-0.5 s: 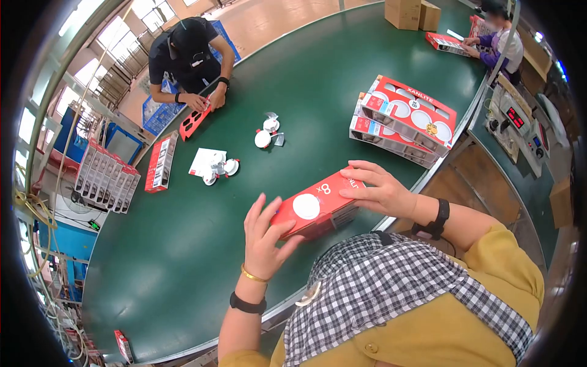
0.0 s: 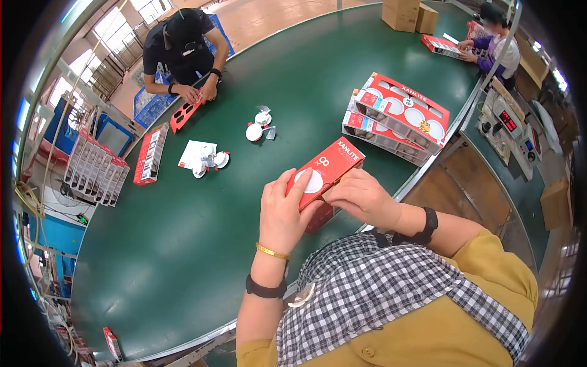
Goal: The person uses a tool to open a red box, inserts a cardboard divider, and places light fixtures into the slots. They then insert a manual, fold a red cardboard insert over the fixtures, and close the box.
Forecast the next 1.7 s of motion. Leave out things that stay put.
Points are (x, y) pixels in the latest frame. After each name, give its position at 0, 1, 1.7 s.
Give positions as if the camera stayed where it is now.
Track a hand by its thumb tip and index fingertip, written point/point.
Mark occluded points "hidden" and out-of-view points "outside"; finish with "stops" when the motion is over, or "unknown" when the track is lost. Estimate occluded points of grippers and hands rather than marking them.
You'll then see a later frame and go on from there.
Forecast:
right hand: (336, 205)/(330, 200) (345, 196)/(334, 189) (330, 183)/(318, 161)

